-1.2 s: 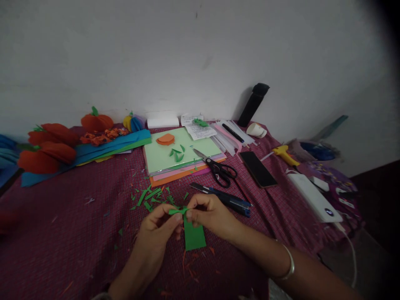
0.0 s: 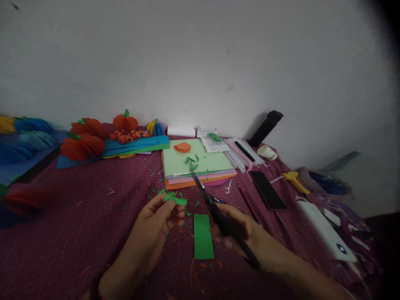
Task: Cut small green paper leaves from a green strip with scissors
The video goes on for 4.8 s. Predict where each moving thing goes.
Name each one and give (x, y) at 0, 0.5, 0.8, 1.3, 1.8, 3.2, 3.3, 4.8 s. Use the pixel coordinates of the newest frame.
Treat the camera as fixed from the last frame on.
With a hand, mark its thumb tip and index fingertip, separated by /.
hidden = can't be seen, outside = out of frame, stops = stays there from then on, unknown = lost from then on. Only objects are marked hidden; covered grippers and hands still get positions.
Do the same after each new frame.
black-handled scissors: (219, 217) (206, 236) (203, 233) (203, 231) (205, 231) (212, 236) (212, 236) (232, 189)
small green paper strip: (176, 200) (168, 199) (169, 200) (170, 199) (171, 199) (174, 202) (175, 202) (180, 187)
left hand: (178, 199)/(174, 205) (173, 198)/(169, 205) (175, 199)/(169, 206) (176, 199)/(169, 207) (177, 199)/(172, 205) (178, 201)/(175, 209) (179, 201)/(175, 210) (184, 184)/(179, 191)
right hand: (221, 246)/(209, 208) (213, 253)/(195, 226) (209, 254)/(192, 226) (207, 249)/(192, 226) (207, 250)/(193, 225) (210, 254)/(199, 233) (211, 255)/(199, 235) (230, 199)/(225, 183)

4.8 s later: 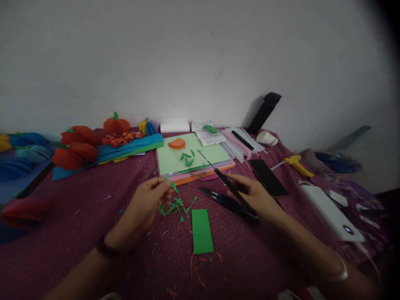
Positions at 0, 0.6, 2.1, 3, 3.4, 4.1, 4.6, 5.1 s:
black-handled scissors: (228, 182) (219, 164) (223, 168) stops
green paper rectangle: (202, 231) (202, 231) (197, 242) stops
small green paper strip: (173, 186) hidden (158, 194) (163, 195) (169, 196) (172, 203) (169, 195) hidden
left hand: (176, 183)/(172, 190) (198, 230)/(209, 210) (156, 198)/(152, 201) (156, 201)/(157, 204) (168, 202)/(162, 209) (170, 203)/(168, 216) (165, 202)/(169, 206) (156, 211)/(155, 216)
right hand: (226, 193)/(221, 177) (226, 173)/(224, 166) (209, 236)/(208, 235) (209, 231)/(201, 229) (178, 198)/(178, 190) (170, 199)/(175, 202) (171, 192)/(178, 194) (192, 196)/(198, 198)

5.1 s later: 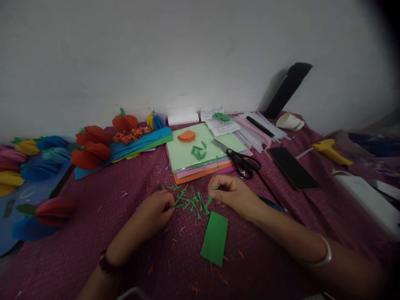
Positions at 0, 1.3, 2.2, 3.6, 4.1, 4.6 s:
small green paper strip: hidden (201, 205) (196, 198) (197, 204) (199, 210) (193, 198)
left hand: (171, 207)/(170, 212) (203, 205)/(204, 219) (198, 205)/(199, 221) (202, 206)/(197, 213) unknown
right hand: (207, 193)/(214, 195) (200, 198)/(203, 201) (200, 198)/(198, 187) (198, 205)/(199, 206) (201, 205)/(201, 207) (204, 192)/(206, 195)

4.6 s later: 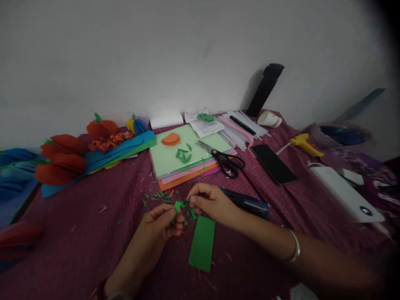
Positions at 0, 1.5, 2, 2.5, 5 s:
black-handled scissors: (223, 159) (223, 159) (223, 159) (223, 159) (215, 150)
small green paper strip: (177, 207) (175, 206) (182, 223) (180, 215) hidden
left hand: (180, 210)/(177, 212) (177, 211)/(174, 217) (183, 225)/(182, 221) (183, 220)/(179, 222) unknown
right hand: (188, 200)/(190, 202) (189, 206)/(192, 206) (185, 223)/(187, 225) (186, 212)/(188, 216) (216, 155)/(209, 145)

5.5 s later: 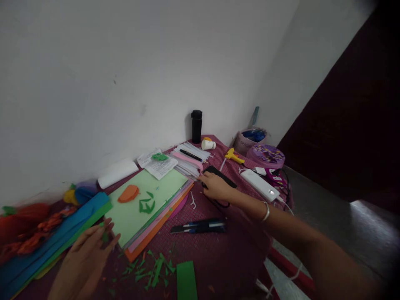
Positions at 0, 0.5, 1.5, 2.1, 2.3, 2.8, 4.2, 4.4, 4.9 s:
black-handled scissors: (208, 187) (224, 197) stops
small green paper strip: hidden hidden (166, 270) (170, 277) (171, 279) (173, 283) (179, 282) (181, 283) (178, 293)
white floss pick: (193, 201) (194, 201) (166, 265) (169, 267) (169, 268) (172, 267) hidden hidden hidden
right hand: (204, 188)/(197, 180) (195, 196)/(196, 191) (169, 265)/(172, 265) (169, 269)/(174, 266) (171, 267)/(167, 261) (173, 266)/(168, 275) (179, 269)/(178, 275) (180, 267)/(180, 275) (183, 269)/(179, 280)

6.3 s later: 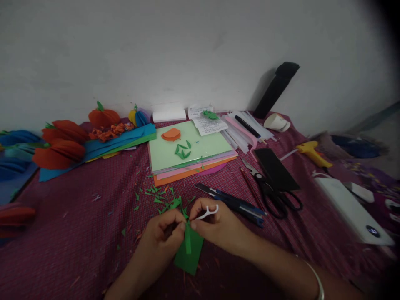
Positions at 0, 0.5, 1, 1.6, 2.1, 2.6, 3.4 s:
small green paper strip: (188, 238) (192, 241) (187, 249) (184, 243) (189, 241) (189, 241) (182, 241)
white floss pick: (208, 212) (211, 219) (208, 232) (205, 246) hidden hidden hidden
left hand: (186, 225)/(183, 237) (192, 232)/(186, 240) (185, 243)/(184, 239) (187, 232)/(182, 236) (190, 233)/(187, 240) (192, 233)/(186, 243) (182, 234)/(183, 235)
right hand: (190, 225)/(192, 222) (195, 228)/(193, 230) (192, 231)/(192, 239) (193, 226)/(187, 230) (195, 231)/(192, 233) (199, 232)/(196, 233) (196, 230)/(187, 238)

